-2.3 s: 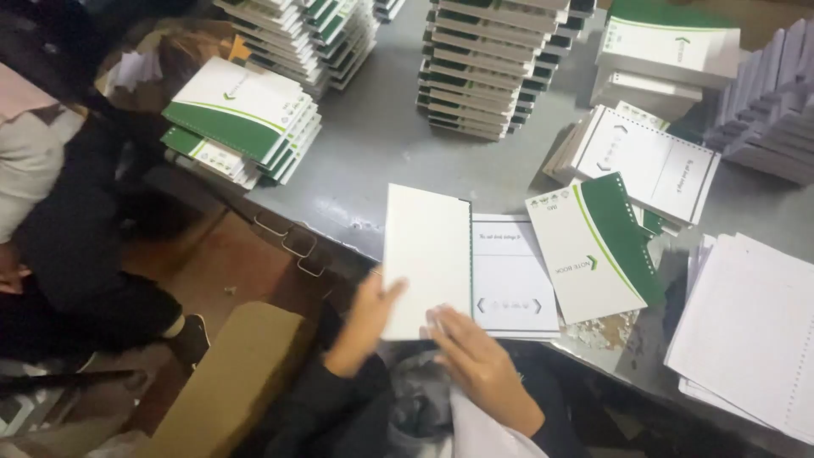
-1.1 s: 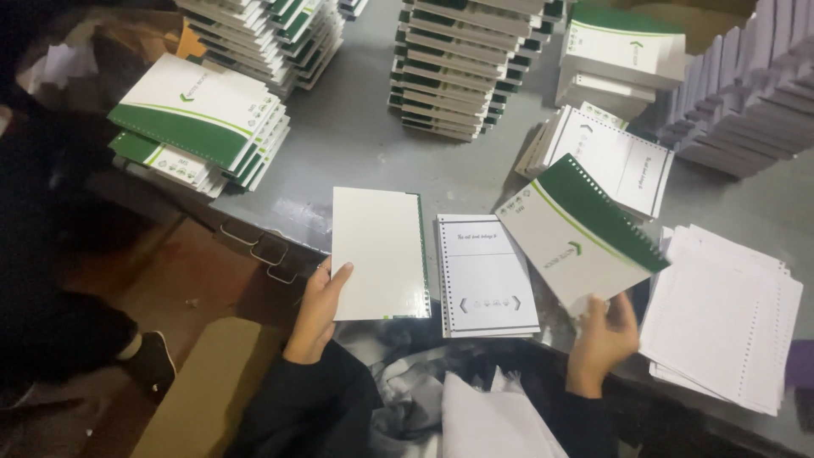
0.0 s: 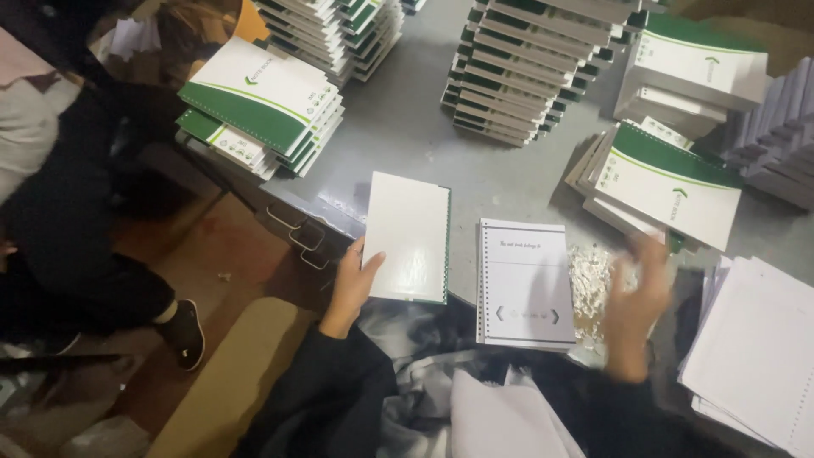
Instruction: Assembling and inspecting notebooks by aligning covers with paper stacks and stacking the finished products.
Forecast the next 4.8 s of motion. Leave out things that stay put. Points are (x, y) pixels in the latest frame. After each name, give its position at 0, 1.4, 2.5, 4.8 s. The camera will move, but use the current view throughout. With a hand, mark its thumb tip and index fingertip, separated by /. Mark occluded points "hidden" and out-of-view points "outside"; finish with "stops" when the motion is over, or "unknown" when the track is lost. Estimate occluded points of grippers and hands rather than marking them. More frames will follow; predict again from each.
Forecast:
stack of punched lined pages with title sheet: (525, 282) (552, 297) (448, 281) hidden
cream punched back cover: hidden hidden (586, 298) (449, 297)
left hand: (382, 253)/(377, 234) (475, 285)/(489, 273) (417, 272)/(461, 283) (413, 309)/(430, 308)
right hand: (621, 259)/(634, 234) (570, 376)/(589, 372) (587, 331)/(593, 315) unknown

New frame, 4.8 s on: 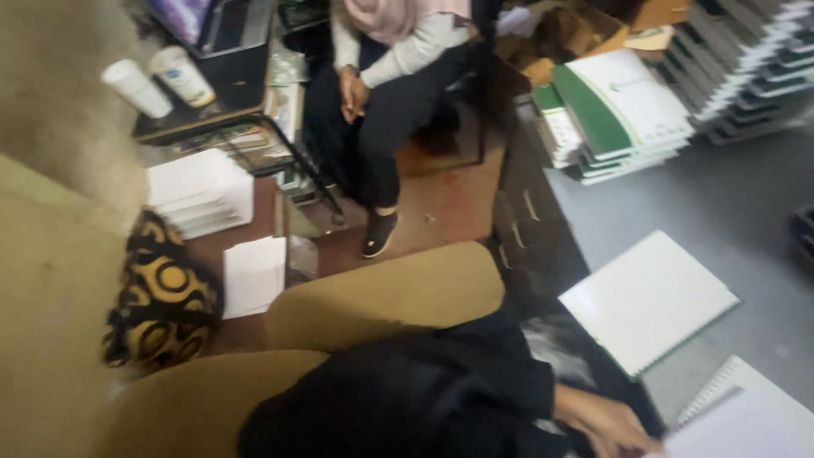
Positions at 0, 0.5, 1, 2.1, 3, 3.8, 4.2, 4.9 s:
cream punched back cover: (738, 384) (720, 431) hidden (799, 432) stops
left hand: (589, 374)/(602, 390) (636, 442)/(635, 454) (726, 457)/(733, 444) outside outside/(720, 445) (740, 446)/(723, 412) (712, 429)/(699, 401) (724, 456)/(725, 412)

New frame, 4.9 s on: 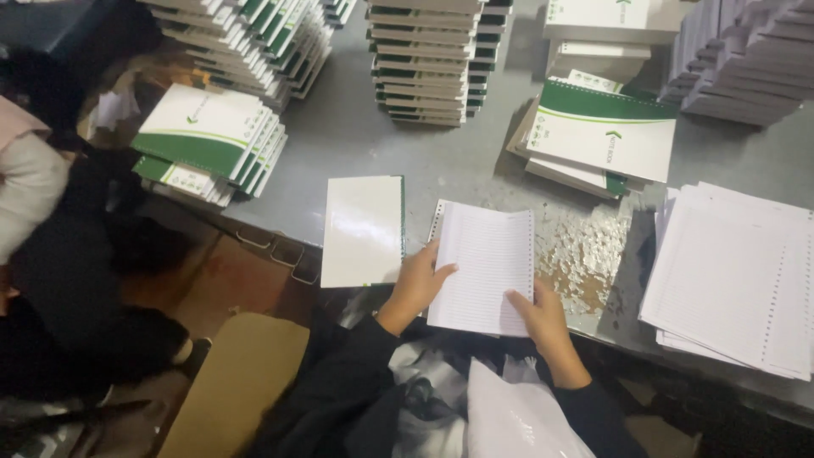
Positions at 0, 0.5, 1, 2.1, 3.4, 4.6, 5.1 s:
left hand: (458, 262)/(441, 237) (478, 262)/(474, 240) (491, 267)/(495, 250) (504, 258)/(504, 249) (491, 252)/(501, 240) (498, 258)/(499, 236) (499, 259)/(504, 254)
right hand: (503, 290)/(514, 275) (497, 281)/(515, 261) (515, 268)/(517, 247) (505, 269)/(526, 239) (500, 271)/(525, 239) stops

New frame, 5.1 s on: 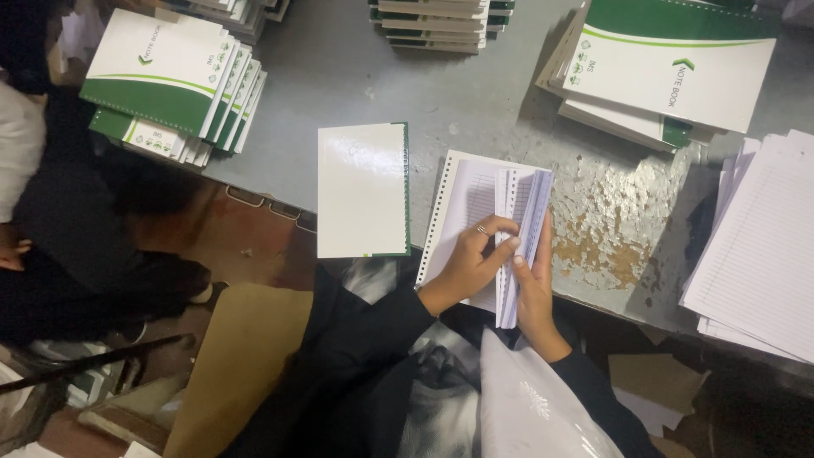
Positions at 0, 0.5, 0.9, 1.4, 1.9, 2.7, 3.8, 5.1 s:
stack of punched lined pages with title sheet: (506, 242) (505, 242) (506, 242) (507, 241) (495, 240) (497, 240) (515, 231) (533, 237)
cream punched back cover: (443, 214) (443, 214) (443, 214) (443, 214) (443, 214) (443, 216) (466, 267) (501, 311)
few punched lined sheets: hidden hidden hidden hidden (534, 231) (811, 234) (801, 259) (801, 259)
left hand: (516, 238)/(522, 232) (507, 236)/(512, 210) (515, 240)/(521, 232) (508, 234)/(511, 230) (504, 235)/(507, 223) (434, 274)/(425, 262) (458, 275)/(466, 275) (420, 230)/(409, 193)
right hand: (513, 253)/(549, 212) (511, 255)/(547, 213) (512, 255)/(548, 214) (517, 253)/(554, 212) (512, 297)/(525, 249) outside (547, 298)/(513, 262) (585, 261)/(617, 217)

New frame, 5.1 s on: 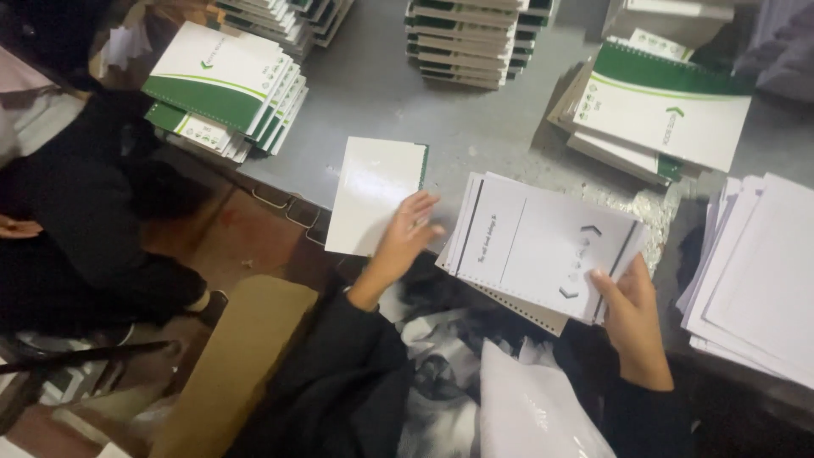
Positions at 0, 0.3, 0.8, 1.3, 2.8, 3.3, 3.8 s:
stack of punched lined pages with title sheet: (544, 248) (548, 250) (538, 267) (539, 267) (473, 223) (483, 229) (506, 240)
left hand: (444, 231)/(435, 199) (489, 235)/(481, 214) (492, 254)/(488, 216) (488, 254)/(486, 238) (479, 237)/(475, 199) (474, 228)/(476, 202) (469, 224)/(472, 202)
right hand: (593, 268)/(621, 232) (595, 289)/(620, 258) (578, 294)/(591, 266) (560, 294)/(579, 276) unknown

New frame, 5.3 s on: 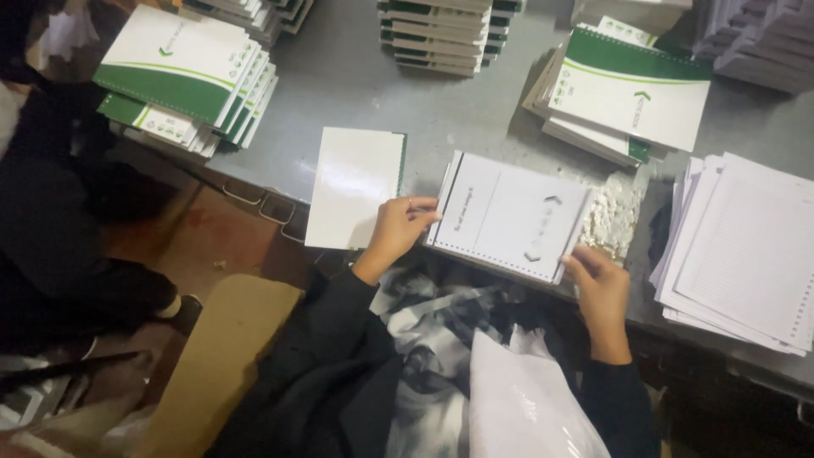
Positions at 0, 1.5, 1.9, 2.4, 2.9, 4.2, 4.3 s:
glossy green and white front cover: (356, 188) (356, 188) (356, 188) (353, 188) (421, 182) (500, 220) (501, 219)
left hand: (438, 216)/(436, 205) (440, 212)/(434, 208) (439, 213)/(434, 208) (368, 254)/(365, 196) (356, 226)/(370, 210) (438, 229)/(429, 208) (439, 229)/(430, 207)
right hand: (561, 259)/(570, 248) (557, 253)/(563, 248) (561, 254)/(569, 247) (567, 255)/(568, 235) (434, 289)/(441, 260) (548, 227)/(573, 210) (547, 227)/(572, 211)

